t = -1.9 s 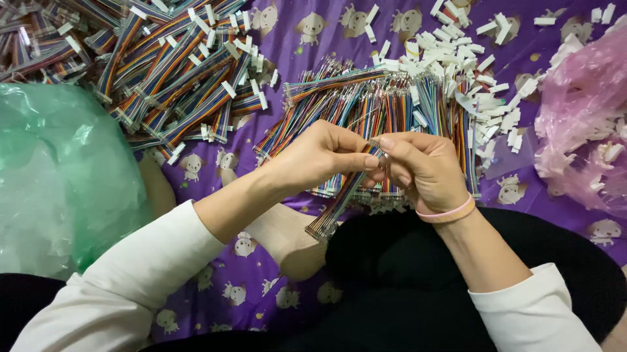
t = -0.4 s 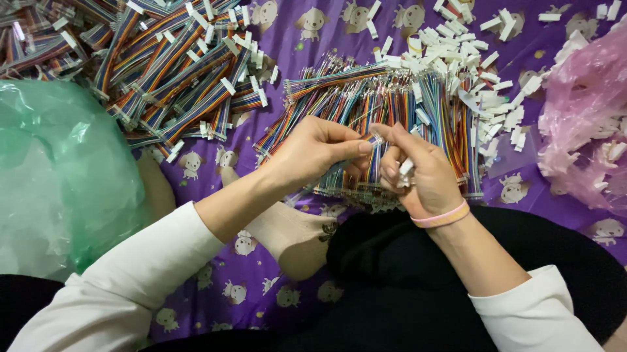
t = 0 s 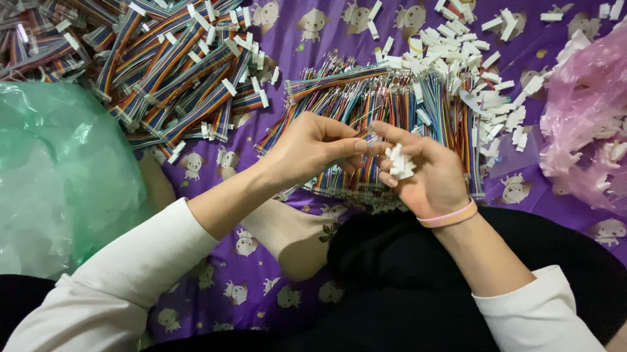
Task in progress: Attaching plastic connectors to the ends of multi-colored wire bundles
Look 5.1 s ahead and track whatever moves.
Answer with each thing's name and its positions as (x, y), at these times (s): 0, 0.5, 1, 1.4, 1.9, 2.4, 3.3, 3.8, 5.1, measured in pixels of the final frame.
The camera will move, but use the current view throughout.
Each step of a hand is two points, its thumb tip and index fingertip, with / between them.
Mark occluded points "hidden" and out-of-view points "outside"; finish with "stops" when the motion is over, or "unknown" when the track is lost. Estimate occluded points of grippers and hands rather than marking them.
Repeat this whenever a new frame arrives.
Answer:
multi-colored ribbon wire bundle: (328, 170) (333, 179) (335, 178) (330, 180) (319, 175) (316, 175) (314, 173) (312, 173) (311, 179)
handful of white plastic connectors: (400, 162) (404, 178) (409, 179) (412, 180) (418, 182) (418, 181) (414, 170) (412, 165) (404, 166)
left hand: (367, 147)/(369, 151) (373, 169)/(376, 175) (371, 169)/(375, 172) (377, 175)/(383, 174) (364, 178)/(366, 178) (364, 180)/(362, 182) (360, 176)/(356, 179) stops
right hand: (401, 151)/(372, 126) (385, 150)/(379, 142) (380, 165)/(373, 148) (382, 167)/(371, 155) (389, 174)/(375, 159) (389, 173)/(377, 157) (379, 171)/(370, 155) (377, 167)/(374, 157) (373, 167)/(366, 158)

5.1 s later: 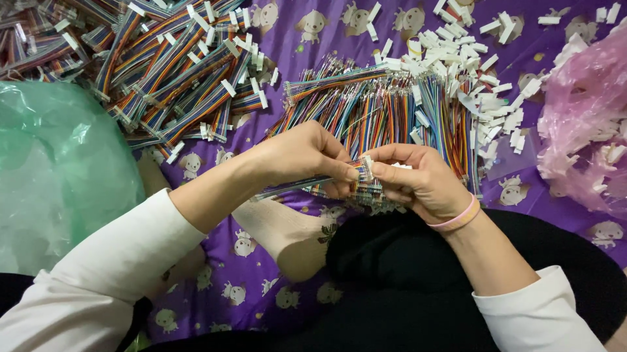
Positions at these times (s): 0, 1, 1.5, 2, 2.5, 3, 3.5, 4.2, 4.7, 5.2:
multi-colored ribbon wire bundle: (310, 182) (309, 186) (310, 178) (308, 174) (311, 172) (311, 163) (314, 157) stops
small white plastic connector: (369, 167) (365, 166) (369, 163) (367, 162) (369, 162) (370, 160) (373, 155) stops
left hand: (356, 179)/(353, 184) (355, 176)/(351, 188) (359, 170)/(359, 187) (357, 168)/(354, 175) (352, 166)/(357, 175) (360, 164)/(356, 184) (359, 157)/(352, 173) (359, 164)/(351, 149) (355, 157)/(346, 155) (351, 157)/(344, 158)
right hand: (371, 170)/(364, 161) (365, 170)/(367, 160) (368, 166)/(370, 159) (367, 165)/(367, 158) (370, 165)/(368, 157) (369, 161)/(369, 156) (370, 156)/(370, 150) (381, 152)/(376, 145) stops

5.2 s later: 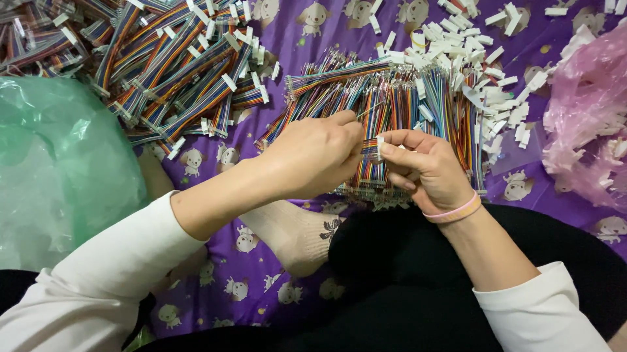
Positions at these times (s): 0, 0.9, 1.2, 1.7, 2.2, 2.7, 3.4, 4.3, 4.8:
multi-colored ribbon wire bundle: (319, 148) (320, 149) (319, 151) (321, 151) (317, 150) (317, 147) (314, 144) (160, 19) (160, 19)
multi-colored ribbon wire bundle: hidden hidden hidden hidden hidden hidden hidden (401, 127) (368, 125)
multi-colored ribbon wire bundle: hidden hidden hidden hidden hidden hidden hidden (397, 125) (364, 117)
small white plastic connector: (380, 148) (381, 146) (381, 146) (378, 150) (376, 151) (376, 146) (373, 139) (200, 4) (200, 4)
left hand: (353, 150)/(346, 151) (353, 149)/(358, 148) (359, 145)/(362, 147) (357, 148)/(352, 157) (359, 148)/(357, 158) (361, 148)/(351, 157) (361, 140)/(361, 150) (397, 144)/(397, 156) (367, 134)/(355, 147)
right hand: (382, 148)/(377, 141) (384, 150)/(378, 144) (385, 149)/(378, 144) (380, 151)/(377, 143) (375, 151)/(374, 144) (377, 145)/(376, 138) (374, 137)/(372, 133) (407, 168)/(408, 175) (389, 160)/(392, 169)

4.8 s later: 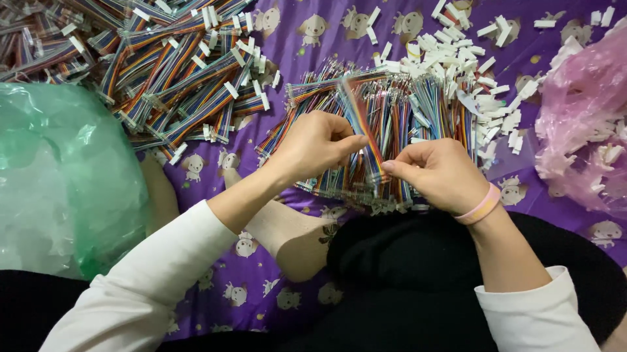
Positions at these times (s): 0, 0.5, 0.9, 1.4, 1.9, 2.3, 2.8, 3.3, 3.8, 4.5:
multi-colored ribbon wire bundle: (365, 132) (373, 103) (384, 105) (371, 134) (347, 184) (348, 185) (347, 184) (345, 181) (330, 175) (326, 178)
small white plastic connector: hidden hidden hidden hidden hidden hidden hidden hidden (389, 145) (382, 160)
handful of white plastic connectors: hidden (416, 180) hidden hidden hidden hidden hidden hidden (406, 173) (402, 164)
left hand: (365, 141)/(354, 153) (375, 132)/(380, 139) (386, 153)/(392, 155) (383, 132)/(387, 144) (377, 129)/(374, 139) (384, 155)/(389, 155) (382, 156)/(385, 159) (385, 155)/(385, 158) (375, 159)/(376, 164) (371, 168)/(374, 171)
right hand: (386, 166)/(389, 175) (387, 148)/(376, 167) (379, 165)/(380, 177) (375, 175)/(374, 183) (391, 124)/(375, 134) (391, 128)/(390, 156) (392, 129)/(399, 160) (392, 129)/(384, 143) (387, 151)/(380, 135) (376, 169)/(366, 151)

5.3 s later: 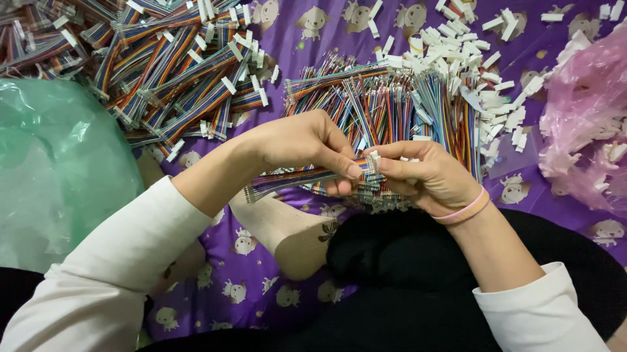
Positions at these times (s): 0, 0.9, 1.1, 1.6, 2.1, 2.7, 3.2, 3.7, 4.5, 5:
multi-colored ribbon wire bundle: (311, 177) (308, 178) (306, 178) (305, 178) (304, 177) (304, 179) (307, 171) (313, 164) stops
left hand: (360, 176)/(358, 178) (357, 179)/(360, 180) (357, 179)/(356, 180) (356, 177)/(352, 179) (354, 178)/(350, 179) (357, 172)/(353, 178) (350, 164)/(351, 175) (357, 135)/(360, 151) (359, 143)/(356, 152) (364, 124)/(371, 131)
right hand: (375, 166)/(366, 152) (378, 168)/(370, 152) (377, 170)/(367, 156) (373, 169)/(364, 155) (371, 169)/(366, 158) (364, 163)/(366, 154) (366, 159)/(369, 150) (379, 155)/(376, 147) stops

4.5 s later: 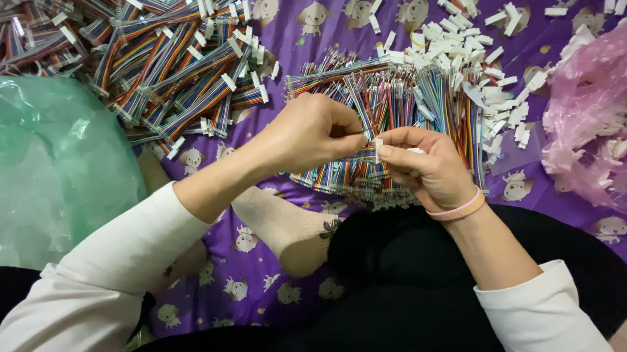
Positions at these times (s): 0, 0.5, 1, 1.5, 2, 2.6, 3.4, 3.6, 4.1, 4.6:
left hand: (360, 139)/(357, 148) (365, 120)/(372, 127) (361, 143)/(366, 151) (360, 136)/(363, 148) (364, 136)/(364, 149) (360, 153)/(353, 169) (363, 156)/(356, 170) (360, 148)/(346, 161) (358, 147)/(350, 164) (361, 150)/(352, 162)

